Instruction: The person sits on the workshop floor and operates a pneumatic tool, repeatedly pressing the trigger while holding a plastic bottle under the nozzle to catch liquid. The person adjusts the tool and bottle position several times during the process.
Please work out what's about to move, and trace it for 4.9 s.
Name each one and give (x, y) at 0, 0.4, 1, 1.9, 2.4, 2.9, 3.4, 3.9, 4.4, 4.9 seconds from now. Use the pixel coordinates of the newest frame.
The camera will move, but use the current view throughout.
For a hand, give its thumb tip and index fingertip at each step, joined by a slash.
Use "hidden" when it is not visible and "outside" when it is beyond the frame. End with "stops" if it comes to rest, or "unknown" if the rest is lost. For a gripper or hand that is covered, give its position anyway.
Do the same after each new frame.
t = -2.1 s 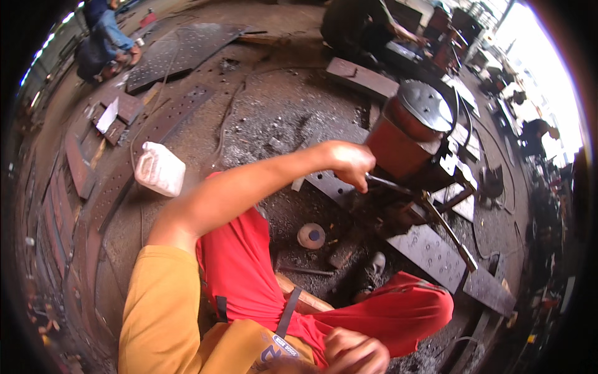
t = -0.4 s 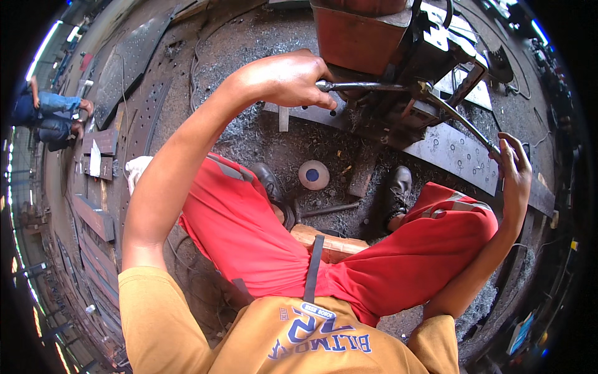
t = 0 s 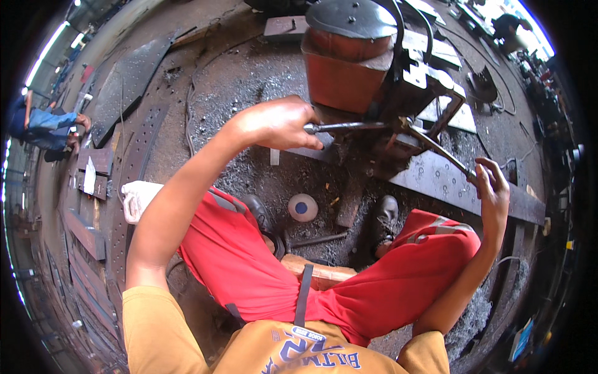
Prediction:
clear plastic bottle with blue cap: (303, 208) (303, 208) (303, 208) (303, 208) (303, 208) (303, 208) (303, 208) (306, 203) (310, 200) (314, 197)
left hand: (321, 147)/(313, 130) (321, 147)/(313, 129) (320, 146)/(312, 131) (320, 148)/(309, 132) (322, 147)/(308, 131) (324, 147)/(311, 131) (323, 145)/(315, 127) (317, 141)/(307, 128) (315, 142)/(302, 128) (314, 143)/(300, 127)
right hand: (480, 166)/(477, 160) (477, 169)/(475, 164) (476, 169)/(474, 162) (477, 169)/(475, 164) (478, 169)/(475, 164) (478, 169)/(476, 163) (320, 230)/(325, 221) (299, 212)/(315, 194) (317, 185)/(309, 192) (322, 179)/(314, 186)

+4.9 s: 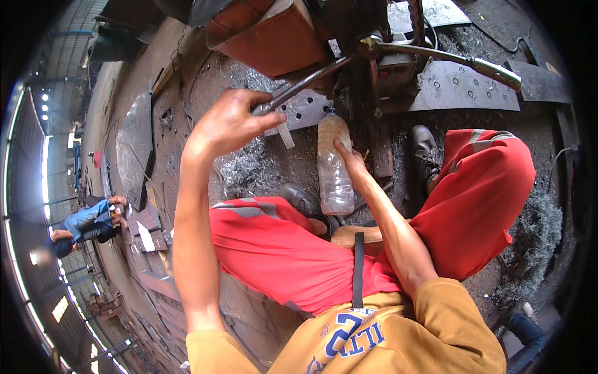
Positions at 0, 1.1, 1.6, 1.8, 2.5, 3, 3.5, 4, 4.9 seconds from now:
clear plastic bottle with blue cap: (335, 163) (334, 168) (335, 168) (335, 168) (336, 169) (342, 159) (328, 170) (324, 180) (324, 180)
right hand: (336, 141)/(335, 151) (335, 146)/(338, 154) (337, 145)/(338, 153) (337, 145)/(338, 153) (337, 147)/(339, 154) (335, 157)/(354, 143) (333, 185)/(332, 158) (466, 331)/(441, 337) unknown

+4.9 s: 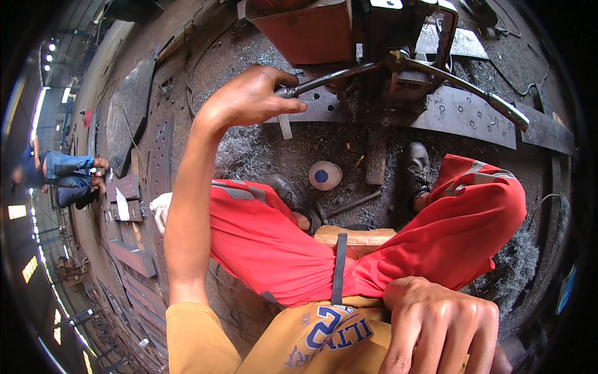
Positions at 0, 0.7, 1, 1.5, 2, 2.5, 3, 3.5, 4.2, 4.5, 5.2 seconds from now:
clear plastic bottle with blue cap: (325, 176) (325, 176) (325, 176) (325, 176) (325, 176) (326, 176) (343, 161) (340, 162) stops

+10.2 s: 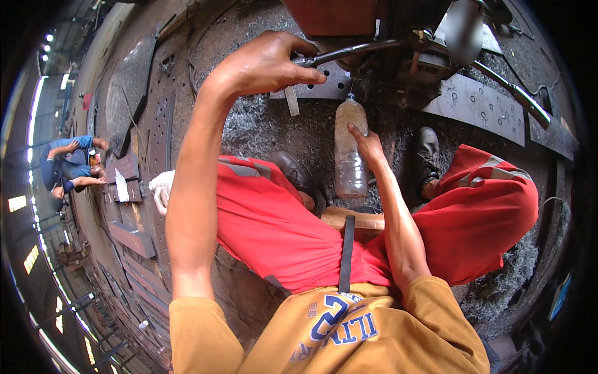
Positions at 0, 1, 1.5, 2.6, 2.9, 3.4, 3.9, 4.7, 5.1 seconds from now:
clear plastic bottle with blue cap: (351, 148) (352, 150) (341, 143) (316, 163) stops
left hand: (329, 81)/(311, 57) (330, 86)/(311, 61) (328, 80)/(313, 59) (331, 78)/(326, 60) (332, 77)/(325, 58) (331, 77)/(321, 60) stops
right hand: (350, 127)/(353, 133) (350, 129)/(354, 134) (335, 138)/(350, 122) unknown

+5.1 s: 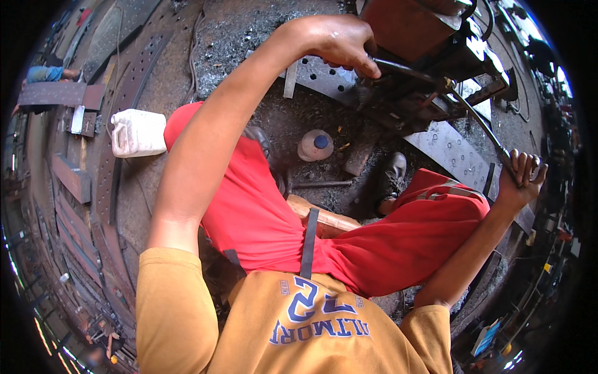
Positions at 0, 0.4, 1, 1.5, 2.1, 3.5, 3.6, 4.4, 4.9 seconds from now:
three-spoke metal drill feed handle: (447, 86) (449, 86) (448, 85) (459, 90) (408, 53) (427, 101) (421, 96) stops
thin flat metal strip: (291, 78) (291, 78) (291, 78) (291, 78) (291, 78) (303, 73) (313, 74) (320, 110) (304, 114)
left hand: (376, 76)/(360, 62) (387, 69)/(364, 60) (383, 70)/(367, 63) outside/(363, 6) (434, 151)/(438, 161) (298, 104)/(297, 102) (307, 111)/(307, 106) (309, 119)/(306, 117) (276, 115)/(275, 109)
right hand: (547, 163)/(536, 172) (549, 162)/(535, 175) (549, 165)/(534, 177) (501, 152)/(497, 145) (553, 188)/(571, 172) (423, 140)/(427, 134) (424, 139)/(427, 135) (424, 133)/(424, 132) (423, 134)/(424, 133)

